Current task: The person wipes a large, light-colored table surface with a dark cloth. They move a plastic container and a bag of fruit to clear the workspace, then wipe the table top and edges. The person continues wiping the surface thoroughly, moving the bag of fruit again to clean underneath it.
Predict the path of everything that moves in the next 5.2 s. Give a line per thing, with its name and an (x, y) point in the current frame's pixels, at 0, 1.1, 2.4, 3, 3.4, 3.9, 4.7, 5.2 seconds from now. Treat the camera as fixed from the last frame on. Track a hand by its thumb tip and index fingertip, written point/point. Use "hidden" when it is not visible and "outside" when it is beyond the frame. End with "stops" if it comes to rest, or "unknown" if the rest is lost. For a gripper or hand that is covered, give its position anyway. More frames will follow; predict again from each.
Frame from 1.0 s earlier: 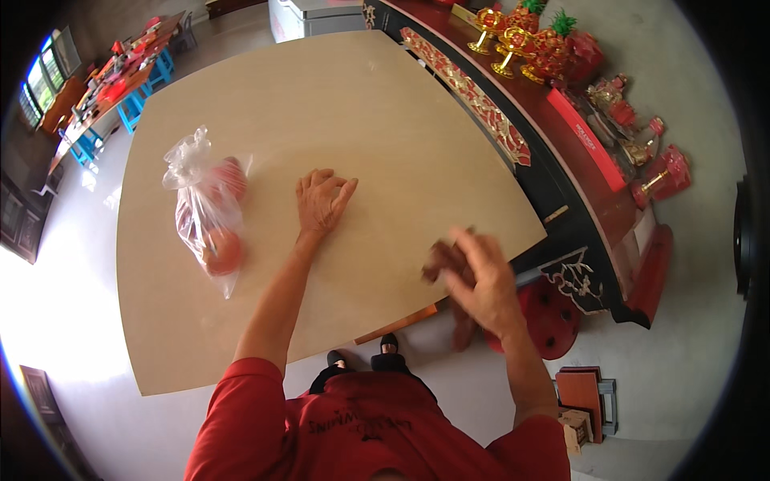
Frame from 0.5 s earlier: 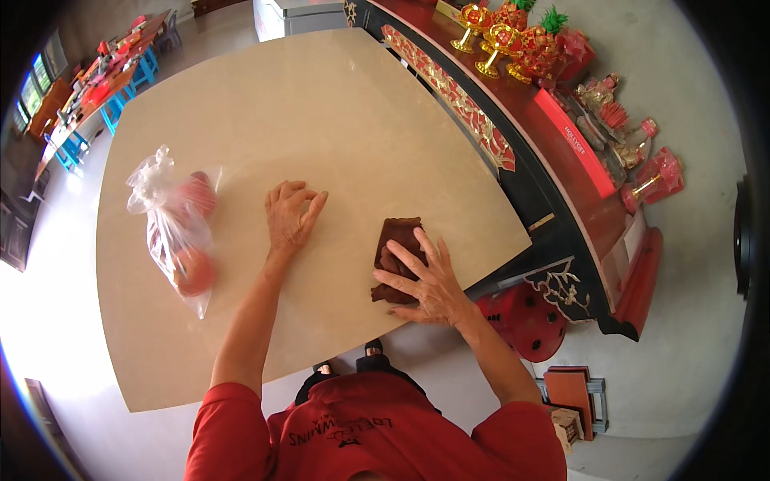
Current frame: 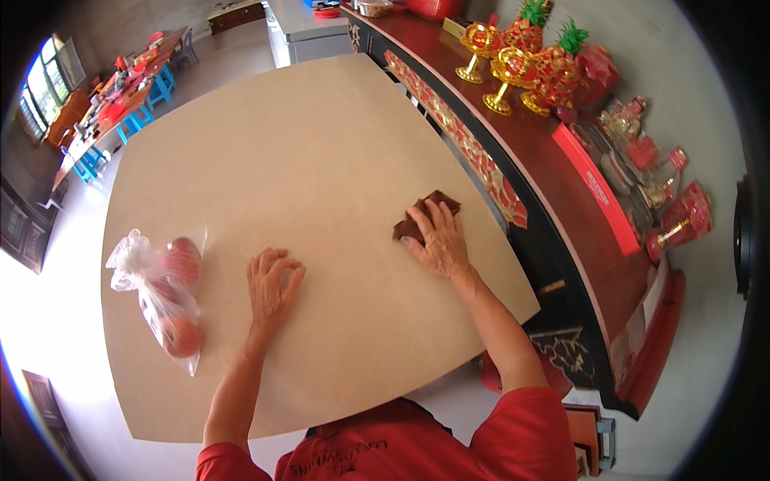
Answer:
dark brown cloth: (426, 215) (239, 182) (379, 173) (422, 167) (415, 138) (471, 215) (605, 298) (544, 195)
left hand: (301, 272)/(295, 268) (303, 283)/(292, 267) (315, 272)/(284, 243) (310, 279)/(286, 249) (303, 283)/(282, 251) (306, 274)/(284, 244) stops
right hand: (406, 241)/(412, 209) (235, 210)/(225, 185) (364, 201)/(363, 169) (405, 185)/(411, 158) (402, 149)/(414, 129) (457, 228)/(472, 202) (594, 291)/(617, 276) (537, 171)/(550, 156)

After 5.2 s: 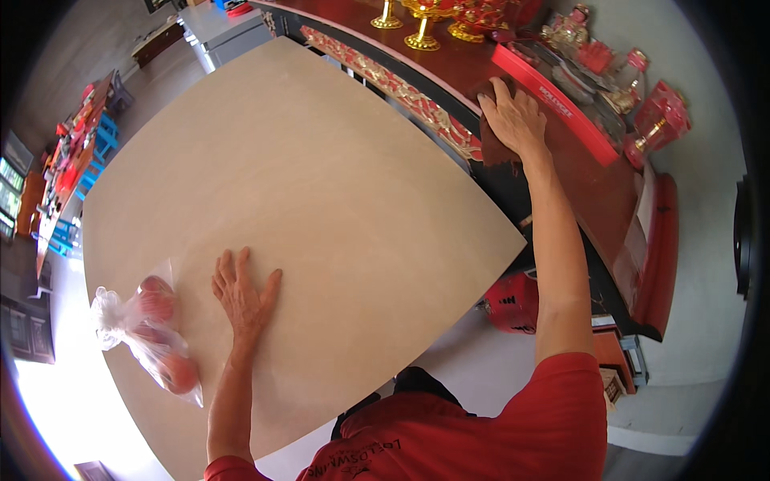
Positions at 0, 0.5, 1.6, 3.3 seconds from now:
dark brown cloth: (497, 123) (408, 80) (480, 254) (419, 354)
left hand: (274, 276)/(244, 251) (269, 280)/(241, 254) (266, 266)/(240, 244) (210, 309)/(144, 309)
right hand: (482, 99)/(493, 81) (418, 90)/(395, 72) (459, 268)/(484, 246) (430, 363)/(428, 347)

